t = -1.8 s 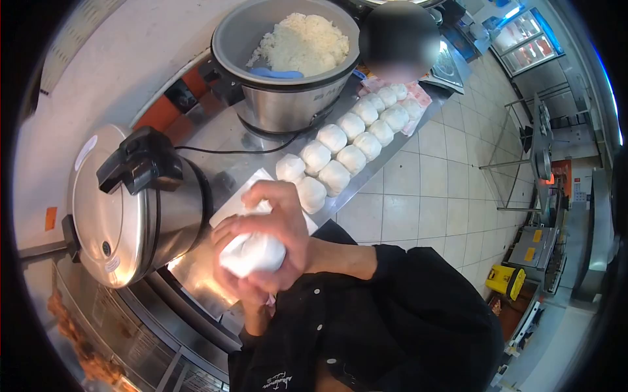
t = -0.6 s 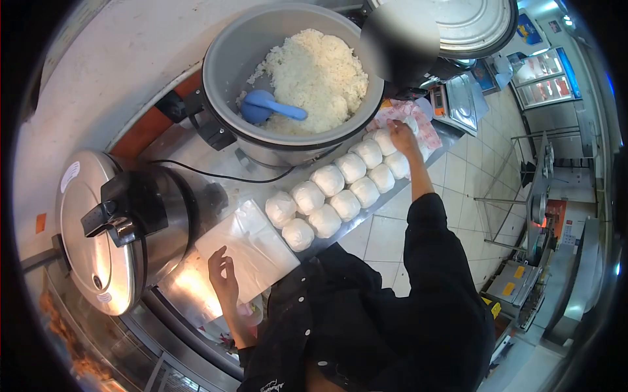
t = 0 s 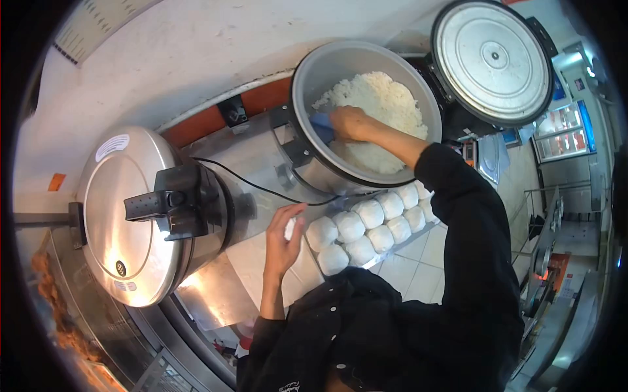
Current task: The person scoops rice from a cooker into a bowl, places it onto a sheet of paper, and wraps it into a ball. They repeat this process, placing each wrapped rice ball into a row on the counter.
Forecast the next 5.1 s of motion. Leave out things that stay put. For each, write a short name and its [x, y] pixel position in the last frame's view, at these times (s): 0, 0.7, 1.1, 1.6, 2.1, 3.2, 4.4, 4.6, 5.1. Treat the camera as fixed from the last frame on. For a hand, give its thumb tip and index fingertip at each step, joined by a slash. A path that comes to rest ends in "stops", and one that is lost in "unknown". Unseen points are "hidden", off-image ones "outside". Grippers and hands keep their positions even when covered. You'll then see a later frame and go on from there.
blue plastic rice scoop: [323, 122] [357, 121] [338, 147] [334, 133] [328, 134] [335, 134] [300, 251] [275, 271] [274, 272]
left hand: [301, 216]/[301, 204] [354, 205]/[312, 160] [354, 205]/[312, 161] [351, 207]/[315, 160] [360, 209]/[320, 161] [346, 206]/[314, 163] [260, 293]/[241, 269] [261, 294]/[241, 269] [268, 291]/[248, 255]
right hand: [334, 131]/[341, 125] [386, 122]/[381, 116] [363, 148]/[362, 146] [349, 131]/[358, 143] [349, 143]/[360, 155] [351, 127]/[367, 133] [320, 259]/[310, 241] [301, 277]/[282, 269] [300, 279]/[281, 272]

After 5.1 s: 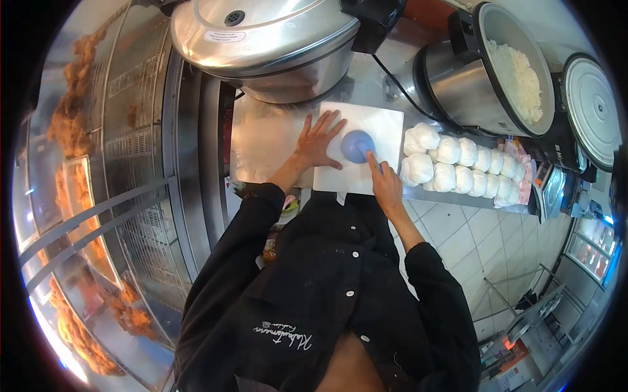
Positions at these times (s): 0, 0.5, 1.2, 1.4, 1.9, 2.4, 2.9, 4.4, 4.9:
blue plastic rice scoop: [360, 148] [365, 151] [507, 66] stops
left hand: [338, 166]/[345, 117] [339, 166]/[344, 117] [339, 186]/[340, 182] [341, 172]/[341, 171] [348, 145]/[349, 141] [363, 177]/[369, 152] [366, 173]/[367, 151] [344, 163]/[352, 150] [338, 145]/[336, 129]
right hand: [378, 170]/[370, 149] [384, 174]/[375, 152] [516, 102]/[523, 88] [378, 169]/[381, 152] [372, 153]/[376, 151] [373, 121]/[377, 110] [375, 128]/[373, 118] [376, 170]/[378, 159] [380, 151]/[384, 142]

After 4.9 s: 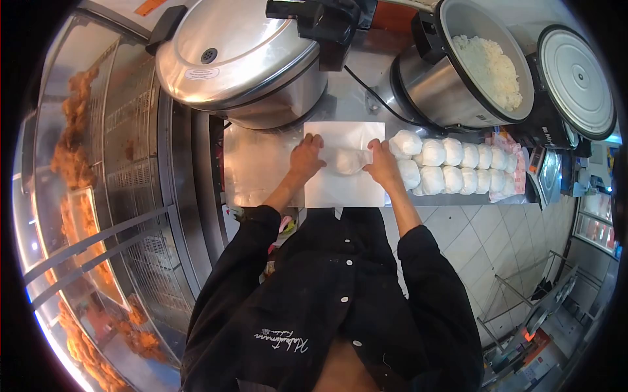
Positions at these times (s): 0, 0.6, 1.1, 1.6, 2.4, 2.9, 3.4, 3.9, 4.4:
white wrapping paper sheet: [345, 161] [345, 162] [341, 158] [338, 157] [350, 194] [355, 200] [359, 226] [406, 194] [513, 176]
mound of white rice: [346, 161] [345, 161] [342, 158] [339, 157] [351, 191] [356, 197] [360, 224] [409, 190] [513, 175]
left hand: [324, 162]/[321, 147] [321, 172]/[326, 168] [327, 184]/[328, 167] [328, 183]/[326, 166] [352, 196]/[346, 194] [357, 209]/[349, 207] [358, 259]/[346, 246] [374, 192]/[379, 199] [317, 180]/[315, 176]
right hand: [365, 164]/[368, 153] [362, 168]/[364, 165] [353, 164]/[358, 158] [330, 146]/[355, 142] [354, 190]/[357, 177] [369, 183]/[363, 173] [376, 196]/[366, 185] [400, 199]/[404, 179] [519, 165]/[519, 169]

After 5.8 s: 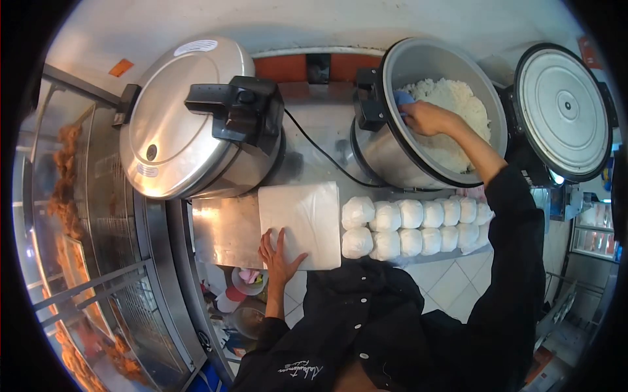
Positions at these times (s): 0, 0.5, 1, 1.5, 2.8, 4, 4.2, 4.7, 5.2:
blue plastic rice scoop: [404, 101] [415, 102] [482, 97] [447, 101] [423, 125] [412, 128] [426, 146] [412, 117] [429, 136]
left hand: [304, 253]/[283, 228] [303, 253]/[272, 232] [286, 243]/[259, 225] [282, 245]/[259, 226] [267, 239]/[252, 226] stops
right hand: [406, 118]/[400, 113] [429, 102]/[429, 96] [499, 102]/[500, 103] [460, 104]/[459, 104] [438, 122]/[432, 112] [424, 129]/[418, 120] [432, 140]/[426, 136] [419, 116]/[418, 115] [442, 139]/[437, 137]

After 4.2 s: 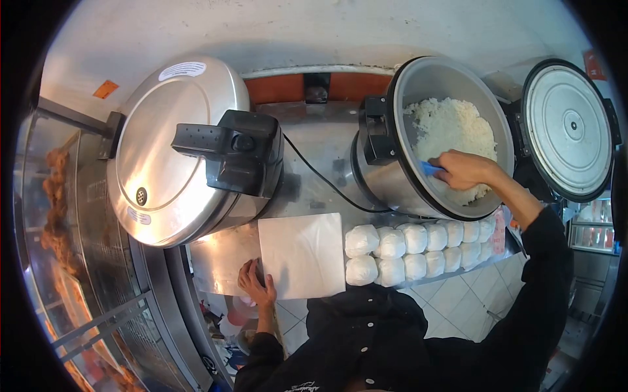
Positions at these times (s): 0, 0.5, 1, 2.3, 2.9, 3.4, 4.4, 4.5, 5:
blue plastic rice scoop: [430, 169] [415, 138] [433, 160] [475, 151] [344, 251] [313, 252] [307, 247] [307, 248] [477, 193]
mound of white rice: hidden hidden [424, 173] [505, 205] [327, 290] hidden hidden hidden [268, 327]
left hand: [269, 271]/[254, 259] [270, 271]/[255, 259] [269, 272]/[254, 259] [383, 215]/[374, 185] [262, 278]/[262, 268] [257, 268]/[258, 254] [289, 280]/[280, 238] [289, 280]/[280, 238] [288, 299]/[289, 285]
right hand: [440, 170]/[433, 164] [425, 142]/[424, 140] [452, 170]/[446, 166] [490, 202]/[478, 188] [344, 288]/[334, 286] [323, 281]/[318, 268] [303, 285]/[304, 265] [304, 285]/[305, 266] [437, 269]/[476, 257]

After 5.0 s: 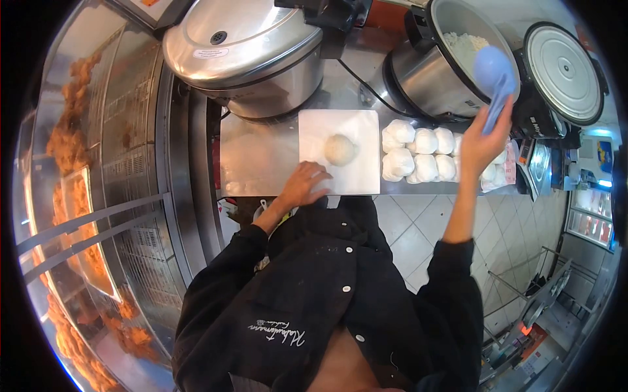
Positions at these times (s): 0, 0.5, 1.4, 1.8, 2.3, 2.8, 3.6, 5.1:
blue plastic rice scoop: [496, 80] [448, 40] stops
white wrapping paper sheet: [339, 152] [339, 152] [340, 151] [339, 150] [338, 152] [338, 149] [327, 165] [336, 172]
left hand: [326, 191]/[330, 174] [331, 181]/[330, 178] [311, 180]/[313, 175] [308, 170]/[307, 172] [314, 175]/[317, 162] [332, 185]/[339, 169] [296, 151]/[306, 138] [324, 167]/[331, 163]
right hand: [483, 105]/[508, 93] [373, 157]/[374, 138] [375, 184]/[372, 180] [373, 173]/[373, 171] [368, 166]/[372, 165] [345, 135]/[345, 126] [359, 170]/[352, 162] [351, 185]/[348, 174]

